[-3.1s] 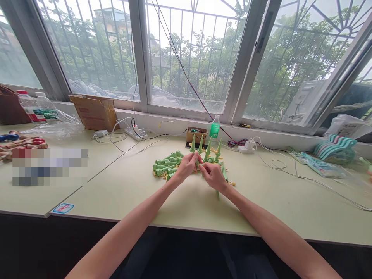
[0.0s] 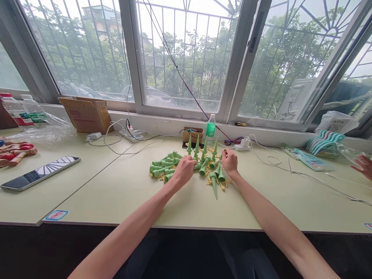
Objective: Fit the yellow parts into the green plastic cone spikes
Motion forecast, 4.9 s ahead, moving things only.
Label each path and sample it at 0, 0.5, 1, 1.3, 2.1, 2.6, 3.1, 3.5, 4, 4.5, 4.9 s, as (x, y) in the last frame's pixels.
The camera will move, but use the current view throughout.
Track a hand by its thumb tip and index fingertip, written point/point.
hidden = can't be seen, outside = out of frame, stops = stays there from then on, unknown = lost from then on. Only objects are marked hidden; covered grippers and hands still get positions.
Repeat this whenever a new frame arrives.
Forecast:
small yellow plastic part: (209, 183) (209, 183) (209, 183) (209, 183) (209, 183) (209, 183) (209, 183) (209, 183) (212, 199) (200, 175) (205, 160)
right hand: (224, 151)/(222, 155) (223, 151)/(224, 157) (222, 150)/(223, 157) (221, 150)/(223, 157) (219, 151)/(222, 158) (220, 149)/(222, 151) (220, 150)/(219, 152) (201, 171)/(210, 175) (214, 201)/(211, 196) (202, 177)/(204, 178) (205, 161)/(204, 160)

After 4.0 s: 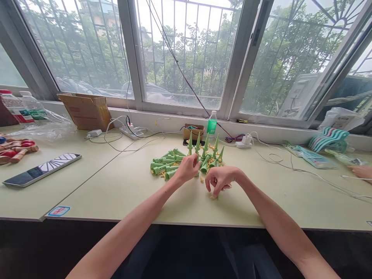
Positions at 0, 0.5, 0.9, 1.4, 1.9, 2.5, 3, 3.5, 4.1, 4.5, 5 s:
small yellow plastic part: (213, 195) (201, 172) (206, 157) (207, 161) hidden hidden hidden hidden (203, 157) stops
left hand: (200, 162)/(196, 165) (199, 160)/(194, 164) (199, 159)/(195, 163) (201, 162)/(195, 166) (201, 162)/(195, 166) (200, 160)/(194, 165) (197, 154)/(194, 162) (196, 152)/(196, 159) (197, 153)/(198, 159) stops
right hand: (214, 198)/(212, 193) (202, 174)/(204, 175) (206, 159)/(204, 157) (210, 164)/(208, 163) (209, 168)/(206, 165) (208, 170)/(204, 165) (208, 170)/(203, 165) (208, 167)/(204, 164) (205, 158)/(203, 160) stops

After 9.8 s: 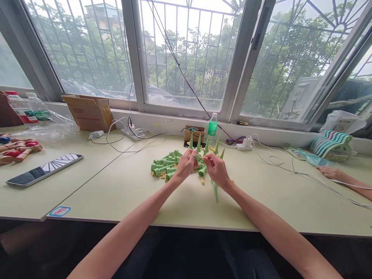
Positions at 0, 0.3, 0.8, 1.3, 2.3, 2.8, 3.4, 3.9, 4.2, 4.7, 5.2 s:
left hand: (197, 151)/(197, 157) (198, 151)/(197, 156) (201, 154)/(200, 155) (204, 161)/(202, 153) (197, 150)/(198, 154) (199, 150)/(199, 158) (199, 153)/(201, 157) (199, 155)/(201, 157) (199, 154)/(201, 156) (200, 153)/(199, 157) (201, 152)/(197, 159)

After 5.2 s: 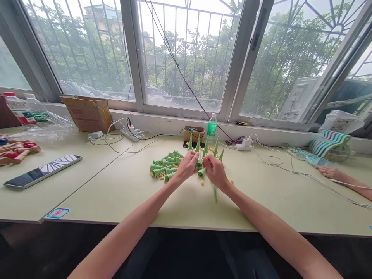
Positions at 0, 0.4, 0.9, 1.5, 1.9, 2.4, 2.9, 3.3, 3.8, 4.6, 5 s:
green plastic cone spike: (199, 163) (199, 161) (199, 155) (200, 153) (200, 153) (201, 153) (201, 153) (201, 154) (201, 155) (202, 154) (204, 153)
left hand: (200, 153)/(196, 159) (201, 154)/(196, 162) (203, 156)/(198, 161) stops

